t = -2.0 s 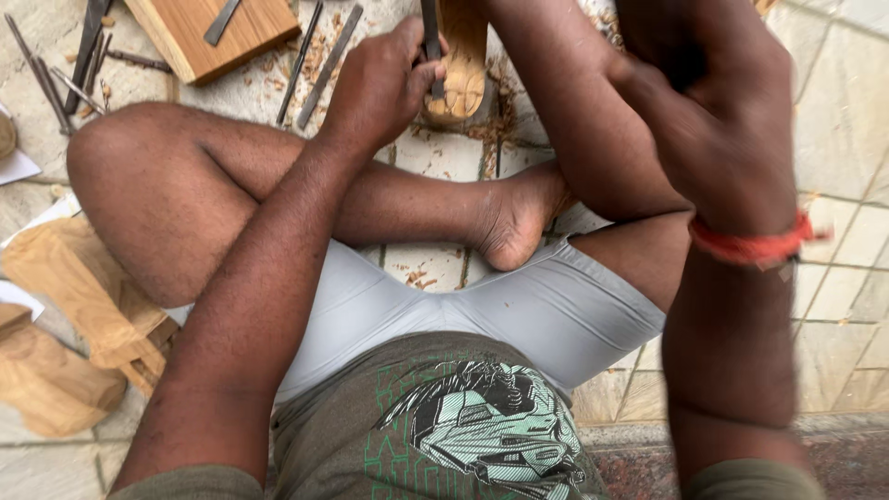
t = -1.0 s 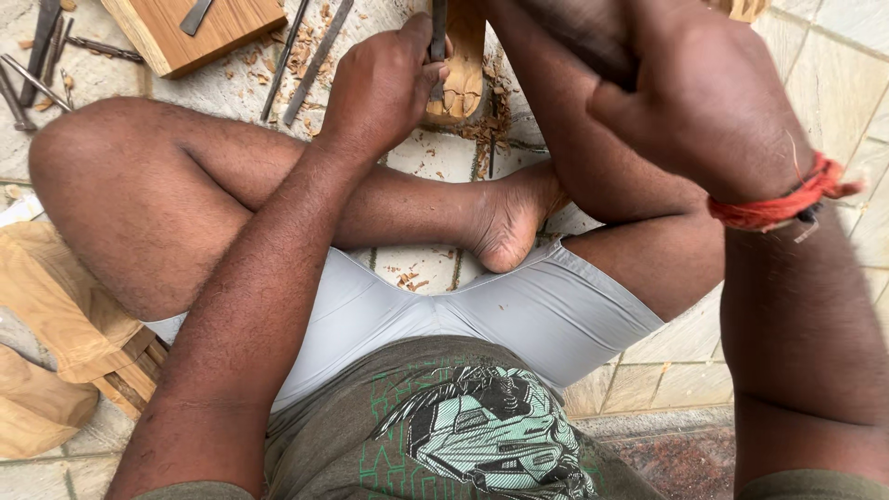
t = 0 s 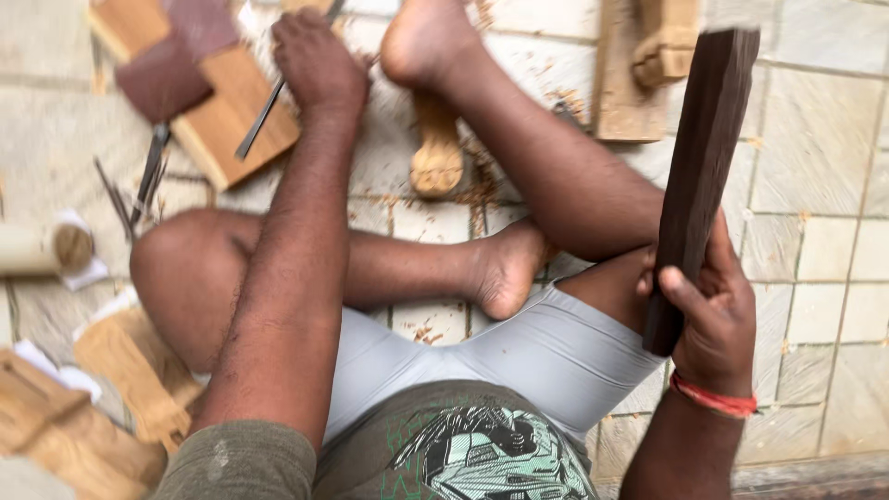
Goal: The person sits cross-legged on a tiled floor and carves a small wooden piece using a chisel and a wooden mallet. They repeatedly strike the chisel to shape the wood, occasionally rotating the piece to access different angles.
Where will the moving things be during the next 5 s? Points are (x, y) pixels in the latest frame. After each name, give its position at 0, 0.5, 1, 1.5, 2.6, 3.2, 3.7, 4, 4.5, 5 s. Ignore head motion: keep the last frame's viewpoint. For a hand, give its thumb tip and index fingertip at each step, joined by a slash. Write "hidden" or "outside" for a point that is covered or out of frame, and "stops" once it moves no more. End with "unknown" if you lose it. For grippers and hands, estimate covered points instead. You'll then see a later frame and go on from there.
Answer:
dark wooden mallet stick: (699, 187) (731, 228) (740, 226) (762, 227) (738, 226) (771, 258) (707, 224) (623, 195) (606, 159) (571, 165)
dark flat metal chisel: (333, 11) (269, 4) (323, 72) (367, 127) (386, 116) (342, 118) (397, 126) (420, 139) (419, 161) (420, 163)
flat wooden support block: hidden (345, 52) (461, 240) (421, 236) stops
left hand: (362, 53)/(299, 18) (340, 95)/(274, 41) (395, 226)/(406, 203) (374, 149)/(381, 166) (403, 152)/(410, 146) (328, 102)/(361, 112) (409, 137)/(416, 118) (427, 161)/(423, 139) (427, 167)/(418, 154) (427, 170)/(413, 160)
right hand: (663, 273)/(699, 197) (700, 292)/(732, 222) (709, 293)/(742, 223) (717, 302)/(744, 231) (696, 296)/(737, 220) (685, 373)/(731, 278) (644, 331)/(690, 242) (594, 290)/(623, 210) (568, 188)/(600, 124) (550, 203)/(579, 127)

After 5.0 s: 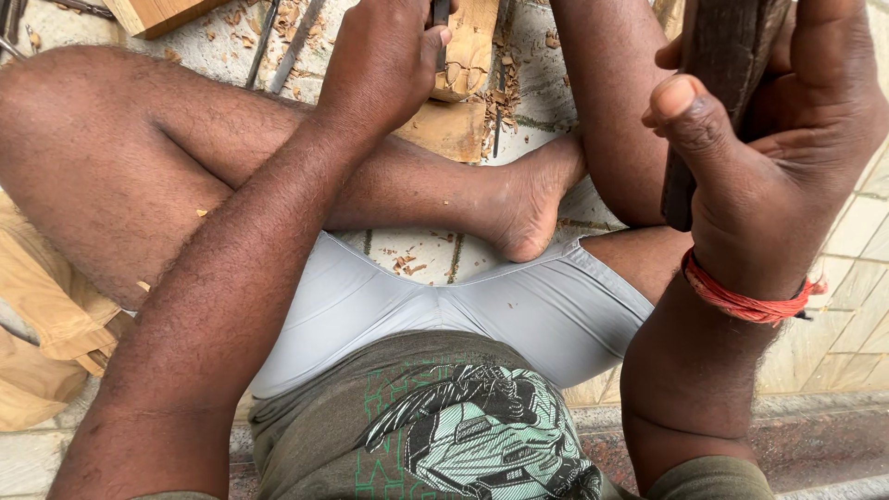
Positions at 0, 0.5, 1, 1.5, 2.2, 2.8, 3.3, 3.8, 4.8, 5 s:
dark wooden mallet stick: (722, 62) (698, 27) (575, 33) (655, 68) (625, 85) (670, 67) (603, 61) (593, 57) (583, 69) (607, 92)
dark flat metal chisel: (440, 21) (442, 27) (446, 37) (445, 39) (436, 46) (443, 40) (443, 41) (445, 35) (433, 35) (431, 47)
left hand: (447, 34)/(431, 13) (443, 49)/(432, 24) (449, 51)/(442, 21) (447, 56)/(441, 18) (444, 42)/(434, 29) (436, 38)/(432, 34) (437, 49)/(431, 21) (431, 54)/(428, 34) (422, 54)/(427, 17) (426, 33)/(415, 28)
right hand: (669, 116)/(757, 2) (606, 33)/(634, 15) (584, 88)/(613, 27) (605, 70)/(619, 22) (593, 137)/(646, 2) (600, 81)/(643, 6) (590, 114)/(618, 32) (594, 125)/(614, 17) (582, 140)/(628, 15) (573, 155)/(631, 39)

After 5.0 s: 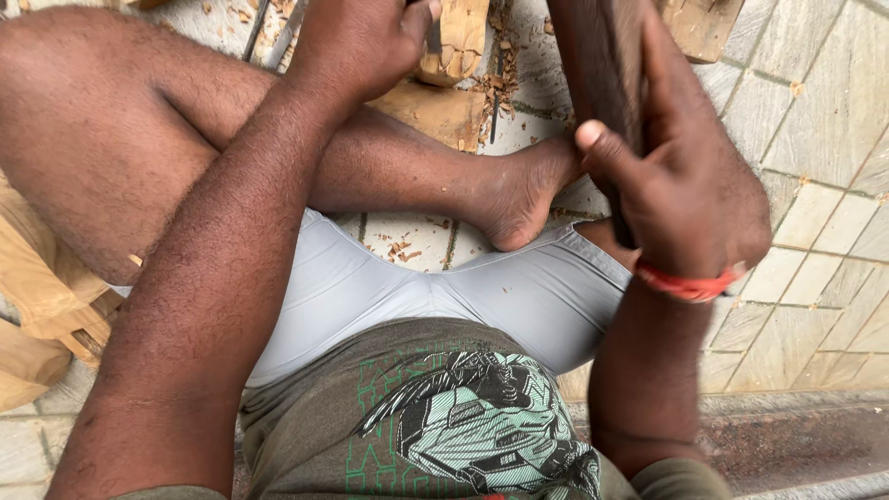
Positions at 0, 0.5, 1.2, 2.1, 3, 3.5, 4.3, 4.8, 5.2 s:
dark wooden mallet stick: (611, 76) (741, 150) (758, 170) (715, 125) (688, 126) (670, 132) (653, 143) (633, 144) (598, 101)
dark flat metal chisel: (433, 28) outside outside outside outside stops
slim grey metal chisel: (286, 33) hidden hidden hidden outside (426, 24) (425, 38) (429, 27) (448, 33)
left hand: (429, 12)/(417, 7) outside outside outside outside (435, 18)/outside (443, 42)/(436, 27) (439, 31)/(416, 20) (448, 50)/(441, 9)
right hand: (575, 141)/(638, 22) (682, 211)/(700, 161) (697, 235)/(699, 201) (671, 178)/(675, 158) (658, 166)/(655, 156) (648, 151)/(647, 128) (634, 158)/(635, 125) (612, 171)/(654, 114) (569, 172)/(653, 90)

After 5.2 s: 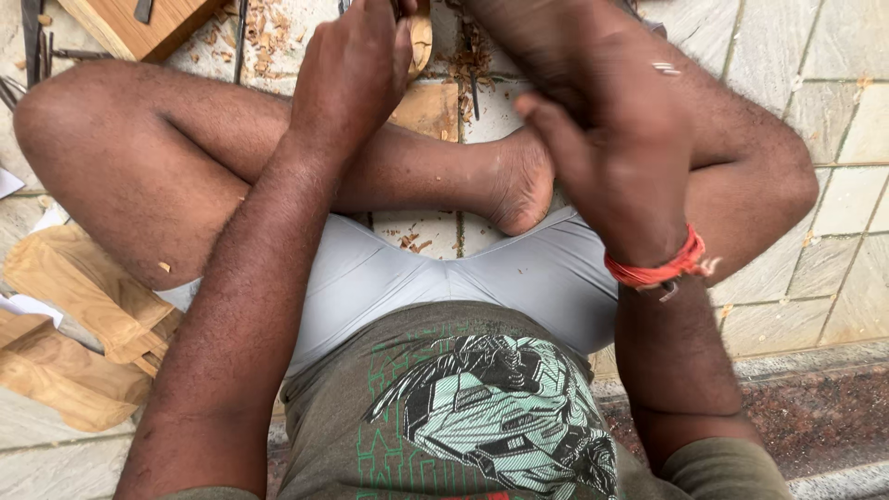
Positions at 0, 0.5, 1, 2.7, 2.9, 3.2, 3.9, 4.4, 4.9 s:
dark wooden mallet stick: (535, 42) (519, 58) (549, 67) (615, 65) (645, 47) (670, 59) (654, 56) (615, 58) (591, 59)
slim grey metal chisel: (399, 11) (394, 13) (397, 20) outside outside outside outside outside (419, 26)
left hand: (405, 28)/outside (400, 34)/(383, 7) (399, 49)/(387, 23) (380, 8)/outside outside outside outside (426, 5)/outside (425, 7)/(425, 3)
right hand: (529, 123)/(584, 16) (516, 129)/(571, 17) (510, 126)/(579, 4) (581, 147)/(638, 68) (600, 142)/(647, 61) (629, 121)/(673, 54) (617, 118)/(670, 48) (585, 133)/(634, 59) (565, 122)/(638, 26)

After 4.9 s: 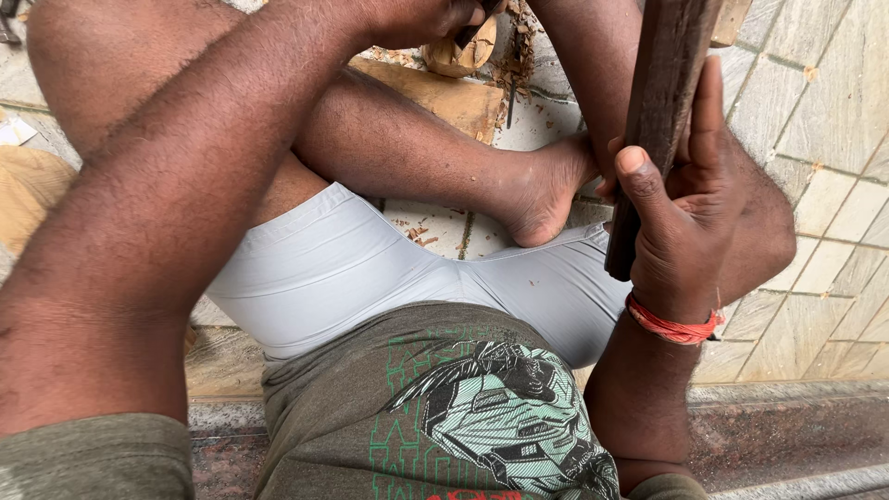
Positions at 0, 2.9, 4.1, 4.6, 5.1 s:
dark wooden mallet stick: (661, 97) (671, 86) (673, 107) (653, 121) (650, 125)
slim grey metal chisel: (472, 28) (501, 35) outside outside (438, 10)
left hand: (485, 11)/(481, 7) (467, 27)/(484, 35) (456, 1)/(443, 3) (458, 16)/(442, 19) (445, 18)/(434, 18)
right hand: (627, 150)/(707, 76) (563, 161)/(661, 122) (626, 146)/(694, 107) (615, 145)/(685, 103) (612, 147)/(683, 106)

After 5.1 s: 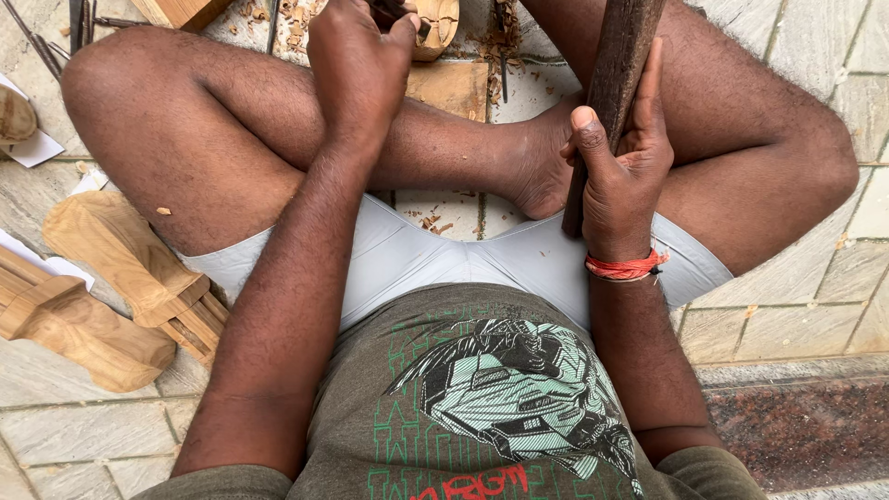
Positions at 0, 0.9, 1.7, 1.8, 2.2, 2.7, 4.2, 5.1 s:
dark wooden mallet stick: (618, 83) (542, 62) (480, 41) (418, 31) (496, 26) (697, 77) (650, 78) (594, 72)
slim grey metal chisel: (393, 11) (388, 24) (395, 27) (397, 27) (407, 26) (402, 12) hidden (432, 35)
left hand: (402, 17)/(392, 20) (405, 28)/(394, 27) (404, 32)/(389, 42) (398, 36)/(385, 57) (418, 43)/(414, 33) (405, 6)/(390, 7) unknown
right hand: (578, 114)/(656, 55) (509, 126)/outside (492, 105)/(500, 2) (489, 97)/outside (505, 90)/outside (672, 85)/(700, 32) (620, 100)/(676, 34) (582, 136)/(669, 53)

